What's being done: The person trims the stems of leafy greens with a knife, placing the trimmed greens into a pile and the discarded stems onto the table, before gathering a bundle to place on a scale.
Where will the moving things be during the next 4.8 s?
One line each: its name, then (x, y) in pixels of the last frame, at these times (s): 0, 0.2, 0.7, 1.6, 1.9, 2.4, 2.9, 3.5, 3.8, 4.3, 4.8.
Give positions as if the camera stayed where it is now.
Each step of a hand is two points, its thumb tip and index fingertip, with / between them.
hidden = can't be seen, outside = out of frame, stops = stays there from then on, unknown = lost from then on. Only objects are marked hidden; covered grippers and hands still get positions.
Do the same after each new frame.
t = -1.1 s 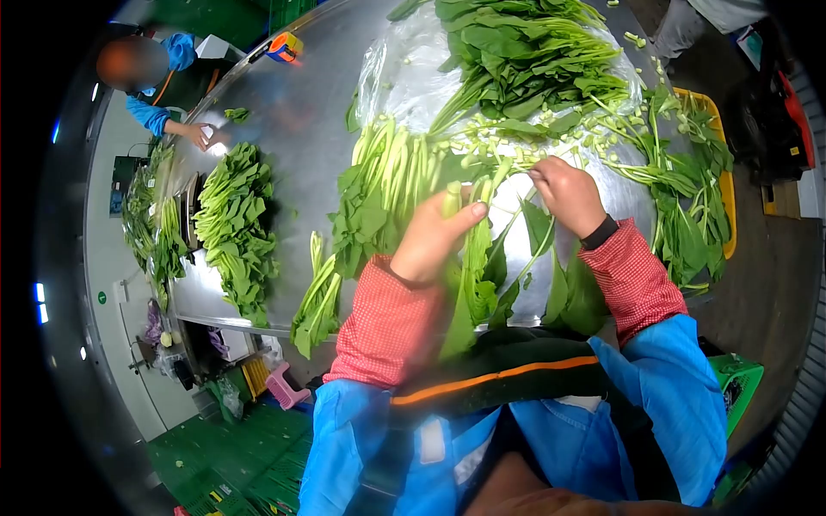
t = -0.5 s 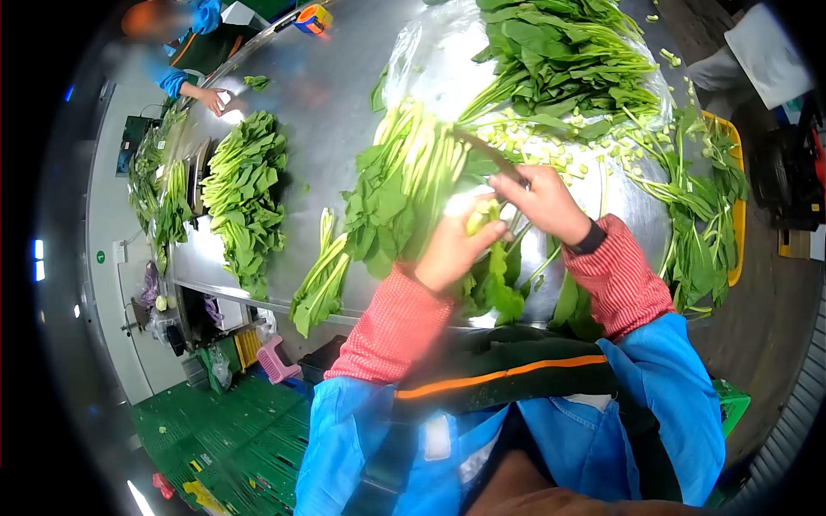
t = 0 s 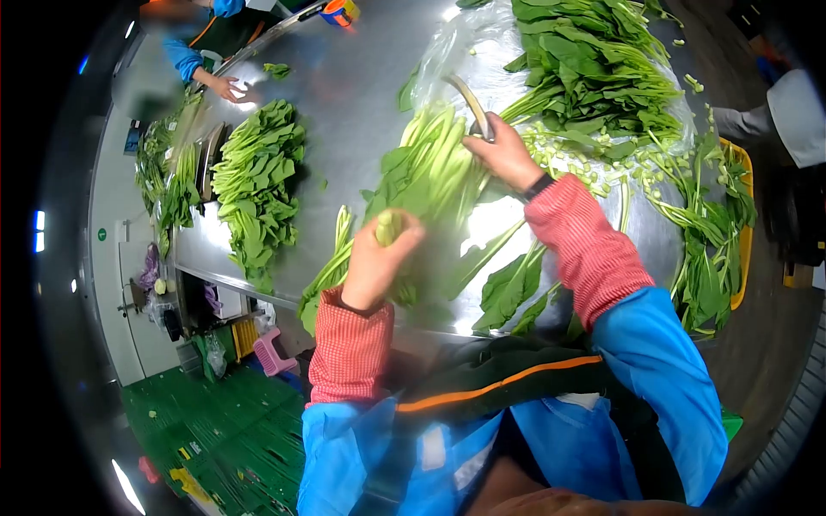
curved knife: (476, 112) (507, 134) (575, 198) (491, 119) (496, 113) (566, 180) (560, 174) (514, 160) (533, 205) (488, 135) (543, 157)
small bunch of leafy greens: (396, 258) (435, 250) (507, 275) (326, 239) (317, 252) (335, 262) stops
leafy green stalk: (458, 187) (464, 224) (514, 268) (328, 241) (320, 252) hidden hidden hidden hidden hidden hidden
leafy green stalk: hidden hidden hidden hidden (464, 196) (512, 242) (490, 274) (465, 261) (474, 277) (436, 275) (481, 262)
leafy green stalk: hidden hidden hidden hidden hidden hidden hidden (483, 249) (484, 290) (444, 282) (485, 269)
leafy green stalk: hidden hidden hidden hidden hidden hidden hidden hidden hidden (460, 194) (510, 270)
left hand: (420, 234)/(417, 225) (461, 206)/(451, 179) (532, 229)/(526, 208) (332, 218)/(317, 196) (355, 217)/(335, 196) (530, 211)/(530, 193) (476, 215)/(485, 203) (490, 216)/(485, 199) (507, 225)/(509, 213) (446, 229)/(443, 223) (518, 226)/(512, 201)
right hand: (465, 138)/(471, 122) (501, 173)/(499, 150) (579, 206)/(580, 200) (486, 134)/(494, 130) (481, 136)/(486, 136) (564, 184)/(567, 177) (558, 201)/(558, 194) (505, 194)/(509, 196) (542, 210)/(547, 205) (481, 153)/(488, 143) (522, 188)/(531, 197)

